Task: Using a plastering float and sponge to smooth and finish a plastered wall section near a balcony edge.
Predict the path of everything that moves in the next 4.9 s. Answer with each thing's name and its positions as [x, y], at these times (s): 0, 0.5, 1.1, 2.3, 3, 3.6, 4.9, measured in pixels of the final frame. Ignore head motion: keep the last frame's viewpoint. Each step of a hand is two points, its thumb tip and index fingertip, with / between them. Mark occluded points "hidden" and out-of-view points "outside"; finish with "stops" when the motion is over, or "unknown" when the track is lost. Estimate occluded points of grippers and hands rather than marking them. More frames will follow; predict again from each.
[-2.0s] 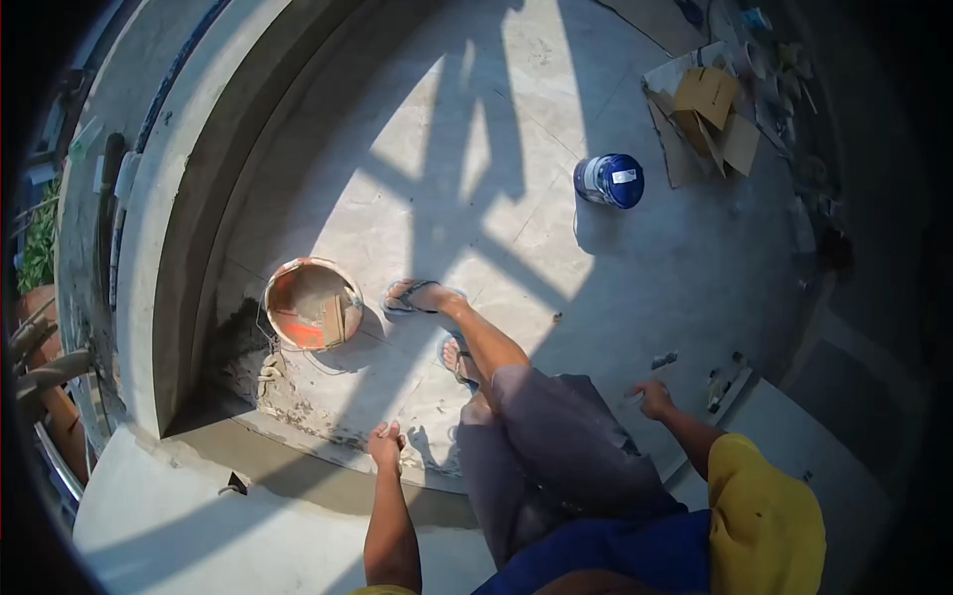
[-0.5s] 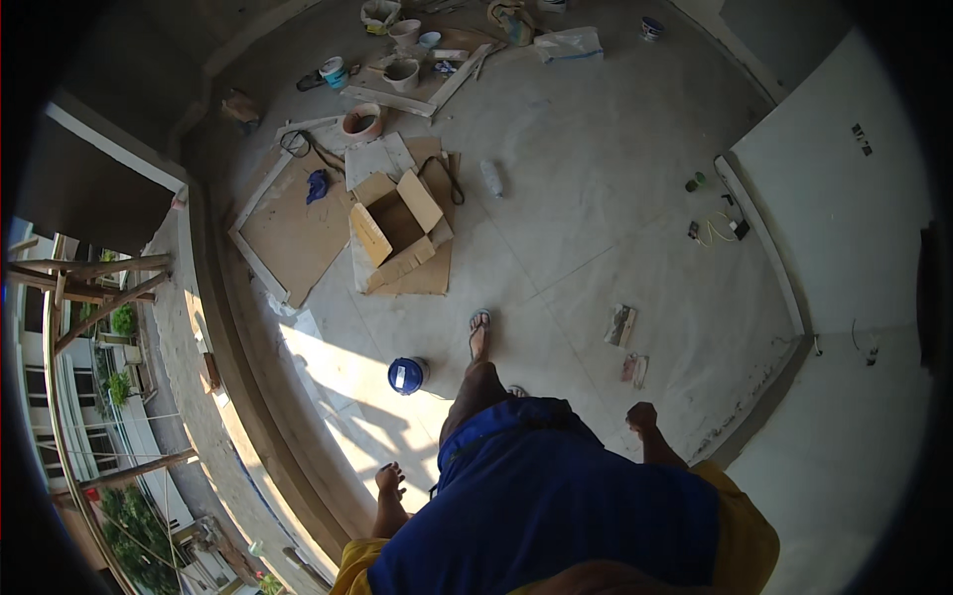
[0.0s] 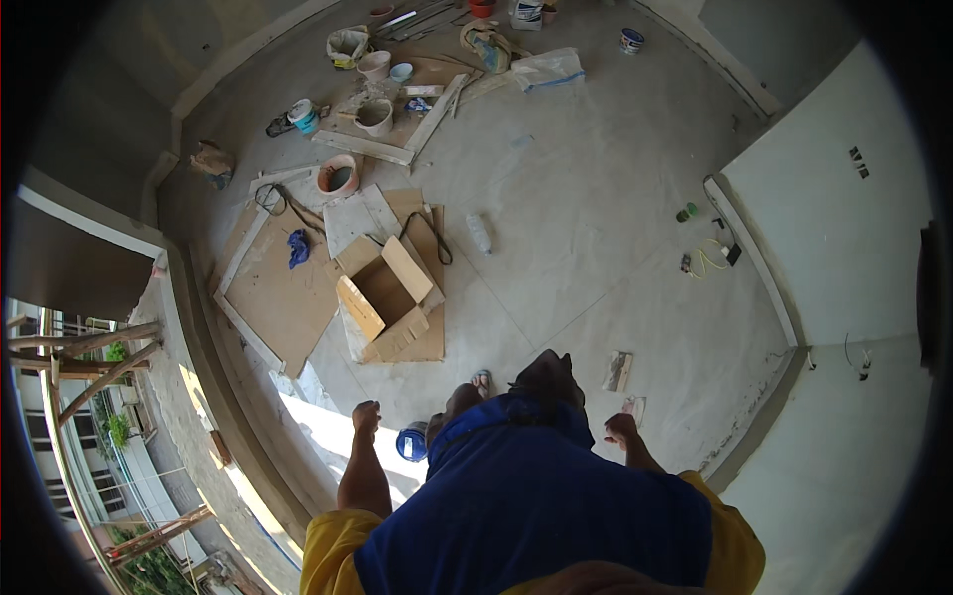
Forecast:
small white rectangular float: hidden hidden hidden hidden [674, 318] [683, 445] outside
left hand: [382, 401]/[380, 401] [458, 281]/[451, 284] [506, 167]/[496, 171] [478, 170]/[480, 161] [674, 318]/[684, 313] [692, 441]/[700, 440] outside
right hand: [612, 426]/[612, 423] [659, 336]/[658, 331] [637, 277]/[638, 280] [569, 353]/[569, 358] [420, 329]/[415, 328] [454, 418]/[453, 415] outside

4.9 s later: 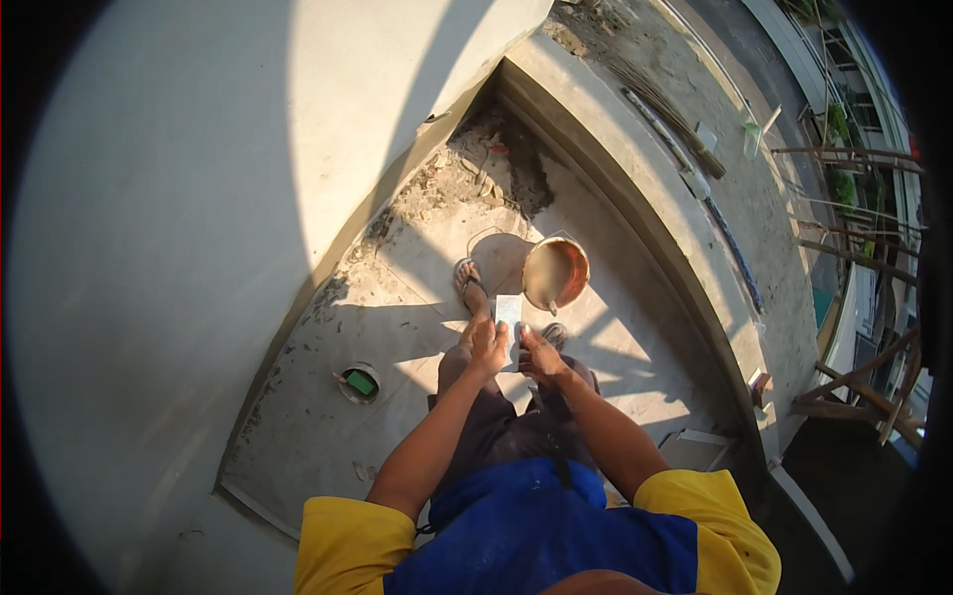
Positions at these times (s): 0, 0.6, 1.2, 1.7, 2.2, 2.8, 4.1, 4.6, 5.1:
orange bucket: [555, 272] [545, 277] [503, 248] [468, 228] stops
small white rectangular float: [508, 327] hidden hidden [503, 216] [507, 140] [504, 113] stops
left hand: [505, 326]/[499, 323] [530, 261]/[516, 253] [484, 246]/[475, 244] [439, 222]/[432, 223] [507, 135]/[505, 135] [495, 104]/[494, 102] stops
right hand: [530, 328]/[516, 333] [550, 288]/[545, 278] [514, 250]/[504, 241] [510, 208]/[493, 193] [523, 163]/[519, 137] [554, 238]/[546, 230] stops

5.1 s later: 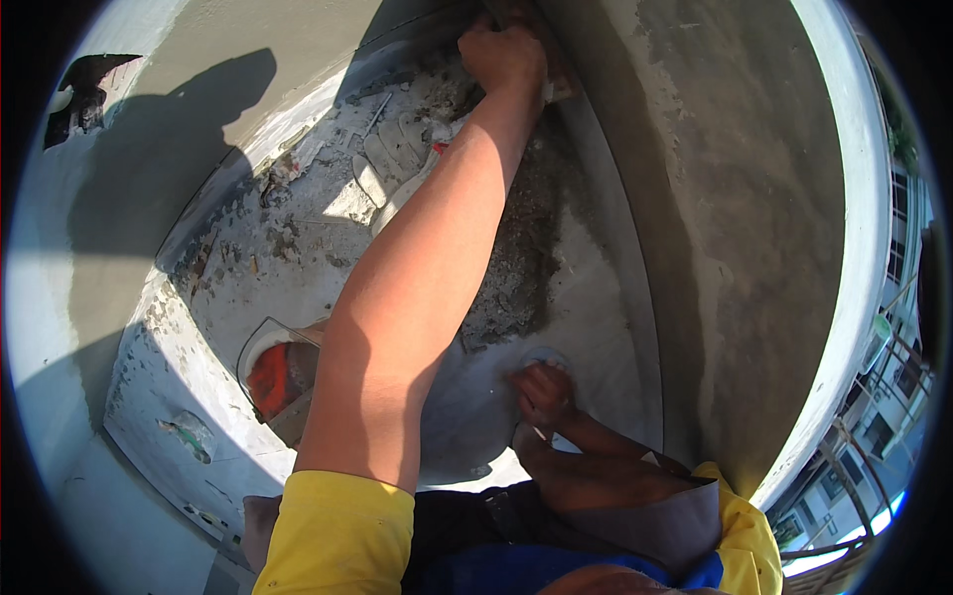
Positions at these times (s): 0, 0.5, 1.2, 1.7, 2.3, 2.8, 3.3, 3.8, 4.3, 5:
small white rectangular float: [533, 54] [534, 53] [532, 55] [535, 55] [534, 55] [540, 55] [545, 57] [551, 58] [541, 61] [381, 417]
left hand: [520, 12]/[508, 9] [521, 14]/[508, 12] [519, 14]/[511, 11] [520, 15]/[513, 12] [521, 10]/[516, 10] [513, 14]/[493, 25] [509, 16]/[490, 26] [518, 15]/[510, 29] [529, 34]/[518, 29] [350, 411]/[373, 379]

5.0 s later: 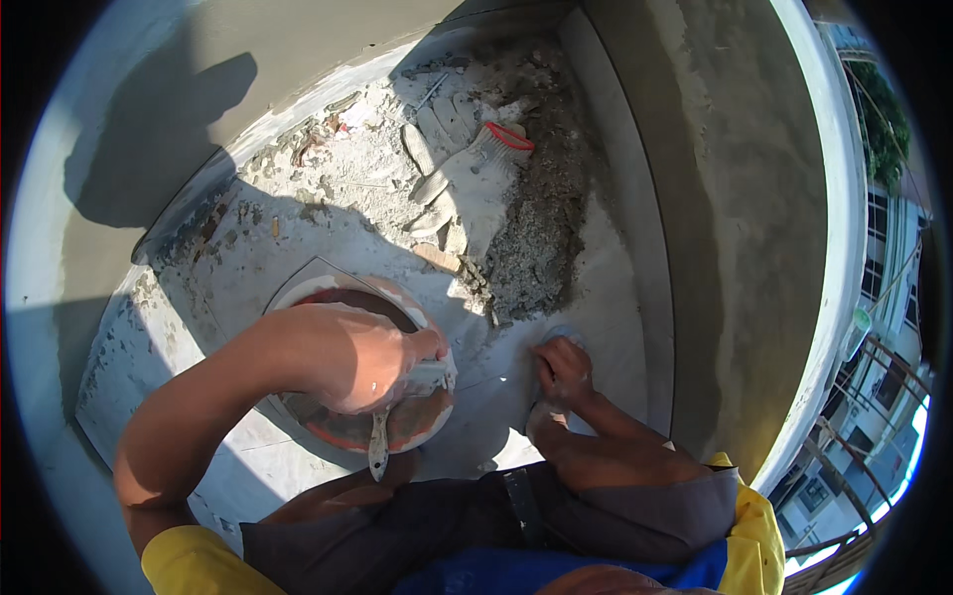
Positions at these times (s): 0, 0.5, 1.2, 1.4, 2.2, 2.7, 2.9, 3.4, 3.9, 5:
orange bucket: [357, 364] [357, 364] [357, 364] [357, 364] [358, 365] [381, 336] [387, 338] [366, 370] [376, 355] [365, 360]
left hand: [391, 371]/[414, 339] [396, 361]/[399, 328] [387, 370]/[388, 340] [389, 368]/[390, 345] [372, 374]/[370, 363] [309, 435]/[284, 402] [311, 453]/[301, 416] [252, 430]/[252, 418] [216, 431]/[222, 420] [246, 465]/[246, 451]
right hand: [541, 360]/[537, 351] [539, 356]/[534, 348] [526, 336]/[522, 329] [499, 299]/[494, 292] [379, 289]/[335, 277] [396, 279]/[375, 231] [409, 282]/[392, 227] [344, 262]/[320, 246] [386, 286]/[387, 281] [404, 327]/[379, 307]

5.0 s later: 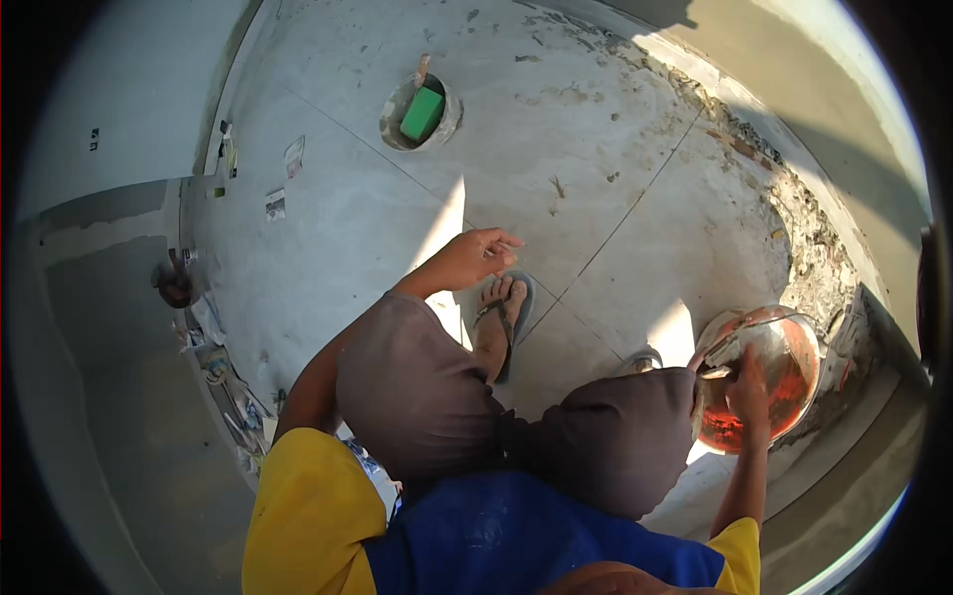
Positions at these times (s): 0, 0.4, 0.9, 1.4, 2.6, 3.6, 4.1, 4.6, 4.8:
long plastering float: hidden hidden hidden hidden [743, 329] [784, 306] [606, 79] [533, 28] [510, 14]
green sponge: [421, 113] [421, 113] [421, 113] [414, 121] [549, 271] [560, 271] [604, 237] [556, 59] [516, 32]
wooden-handled trowel: [421, 70] [421, 70] [421, 70] [371, 97] hidden hidden hidden [341, 90] [341, 90]
left hand: [504, 258]/[506, 245] [392, 172]/[390, 164] [427, 70]/[412, 49] [383, 86]/[388, 71] [692, 303]/[722, 298] [826, 309]/[833, 274] [567, 17]/[577, 33] [480, 3]/[492, 9] outside/[474, 1]
right hand: [731, 367]/[738, 340] [756, 366]/[761, 360] [609, 187]/[592, 165] [421, 128]/[408, 118] [569, 261]/[551, 244] [581, 286]/[558, 249] [620, 256]/[613, 207] [546, 49]/[560, 51] [508, 18]/[521, 23]

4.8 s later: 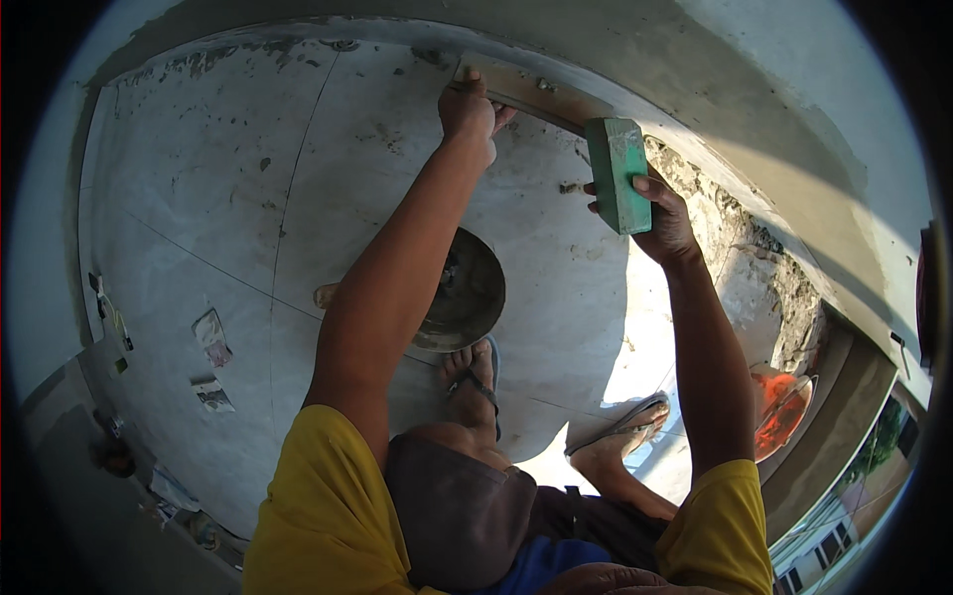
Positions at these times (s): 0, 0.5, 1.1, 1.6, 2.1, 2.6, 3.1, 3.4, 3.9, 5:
long plastering float: [529, 94] [520, 70] [549, 71] [564, 73] [554, 65] [557, 70] [567, 73] [521, 59] hidden [558, 80]
green sponge: [618, 176] [591, 148] [619, 157] [636, 161] [620, 93] [622, 84] [644, 95] [551, 52] [538, 48] [627, 99]
left hand: [483, 72]/[487, 73] [458, 54]/[470, 58] [487, 49]/[498, 54] [506, 50]/[516, 57] [507, 49]/[519, 54] [502, 47]/[520, 49] [502, 49]/[517, 51] [493, 47]/[522, 52] [490, 51]/[527, 50] [488, 56]/[519, 60]
right hand: [644, 178]/[607, 148] [602, 148]/[581, 123] [631, 157]/[609, 131] [650, 163]/[626, 136] [628, 126]/[607, 71] [652, 115]/[603, 75] [667, 128]/[628, 86] [589, 78]/[532, 43] [579, 74]/[527, 36] [641, 132]/[601, 80]

